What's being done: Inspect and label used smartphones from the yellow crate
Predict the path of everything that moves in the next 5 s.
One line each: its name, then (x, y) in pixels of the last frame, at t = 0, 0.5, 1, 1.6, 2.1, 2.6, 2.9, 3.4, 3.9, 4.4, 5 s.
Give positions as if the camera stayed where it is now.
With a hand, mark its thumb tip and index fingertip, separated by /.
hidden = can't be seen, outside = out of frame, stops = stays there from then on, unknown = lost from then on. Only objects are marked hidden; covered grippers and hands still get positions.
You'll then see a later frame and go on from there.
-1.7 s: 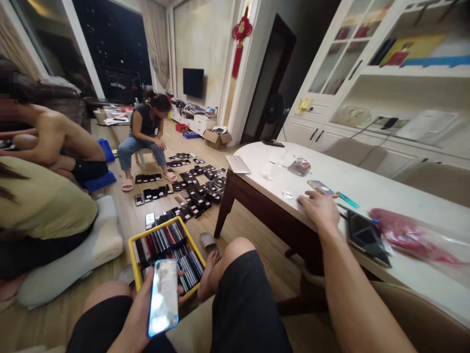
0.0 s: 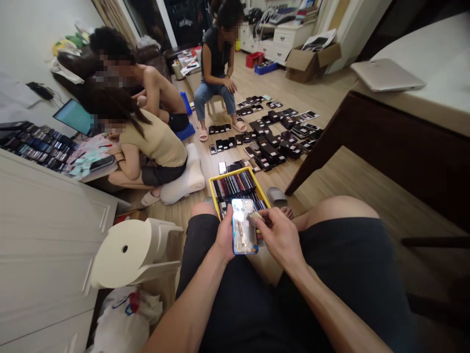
blue-framed smartphone screen assembly: (244, 227) (243, 228) (242, 229) (230, 239) (223, 243) (223, 241) (223, 241) (224, 240) (251, 236) (253, 243) (254, 246)
small flat scraper blade: (254, 218) (252, 218) (244, 220) (233, 223) (229, 229) (229, 229) (228, 229) (232, 235) (236, 244) (236, 250) (234, 251)
left hand: (232, 206)/(252, 204) (232, 208)/(251, 207) (231, 204)/(244, 209) (226, 230)/(230, 226) (222, 238)/(222, 236) (222, 238)/(222, 236) (219, 239)/(218, 238) (211, 233)/(212, 234) (224, 226)/(225, 229) (238, 224)/(234, 227) (240, 222)/(238, 220)

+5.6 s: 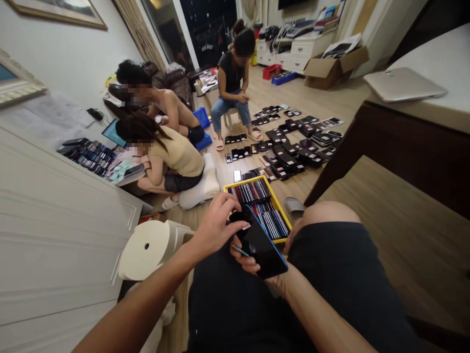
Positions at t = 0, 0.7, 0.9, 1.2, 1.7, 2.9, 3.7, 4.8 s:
blue-framed smartphone screen assembly: (259, 242) (258, 242) (258, 243) (259, 243) (249, 235) (249, 242) (225, 222) (226, 220)
small flat scraper blade: (241, 251) (241, 250) (240, 251) (241, 250) hidden (293, 233) (270, 244) (262, 249)
left hand: (246, 222)/(240, 214) (248, 221)/(239, 204) (250, 222)/(243, 209) (249, 223)/(243, 214) (246, 223)/(249, 215) (232, 222)/(259, 223) (213, 212)/(233, 210) (214, 210)/(234, 208)

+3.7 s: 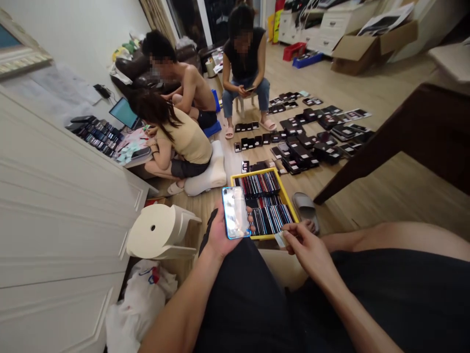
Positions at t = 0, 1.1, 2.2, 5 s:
small flat scraper blade: (281, 238) (272, 243) (257, 227) hidden
left hand: (223, 201)/(245, 201) (224, 199)/(246, 199) (233, 202)/(255, 205) (232, 199)/(255, 201)
right hand: (284, 231)/(283, 231) (273, 232)/(273, 237) (254, 225)/(256, 229) unknown

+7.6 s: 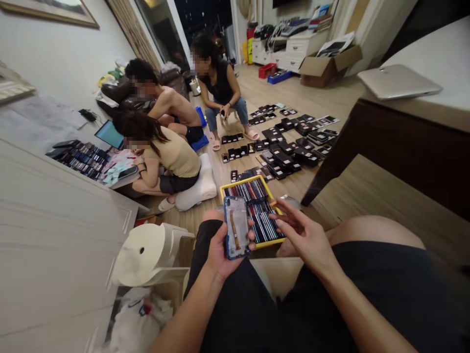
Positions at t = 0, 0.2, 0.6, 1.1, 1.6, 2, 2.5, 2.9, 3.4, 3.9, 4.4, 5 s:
blue-framed smartphone screen assembly: (236, 227) (241, 229) (242, 230) (250, 234) (262, 224) (266, 238) (267, 238) (266, 237) (267, 239) (274, 249) (272, 249) (237, 237)
cigarette: (274, 203) (277, 200) (277, 200) (278, 198) (277, 199) (284, 202) (283, 202) (283, 200) (285, 199) (286, 199) (285, 200) (292, 207)
small white and red label sticker: hidden hidden hidden hidden (260, 220) (266, 222) (267, 223) (267, 223) (269, 226) (277, 235) (275, 235) hidden
left hand: (227, 221)/(245, 218) (233, 224)/(250, 221) (235, 225)/(249, 220) (257, 234)/(253, 215) (277, 243)/(253, 208) (265, 234)/(253, 215) (263, 231)/(254, 216) (262, 231)/(253, 215) (263, 234)/(255, 218) (269, 243)/(263, 225) (268, 242)/(260, 226) (233, 219)/(253, 218)
right hand: (277, 218)/(276, 199) (279, 217)/(279, 196) (279, 217)/(280, 196) (280, 215)/(280, 195) (276, 219)/(279, 196) (279, 217)/(283, 197) (279, 216)/(283, 197) (280, 217)/(283, 197) (279, 216)/(285, 195) (282, 219)/(286, 195) (284, 217)/(285, 196) (286, 217)/(292, 203)

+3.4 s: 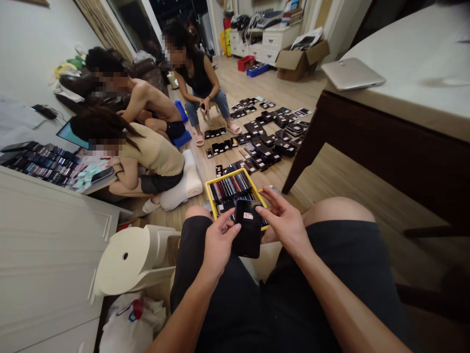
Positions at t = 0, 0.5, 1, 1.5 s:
blue-framed smartphone screen assembly: (247, 228) (253, 237) (252, 238) (219, 231)
small white and red label sticker: (248, 216) (256, 224) (254, 224) hidden
left hand: (242, 224)/(236, 209) (249, 232)/(243, 216) (248, 231)/(241, 217) (214, 214)/(233, 210)

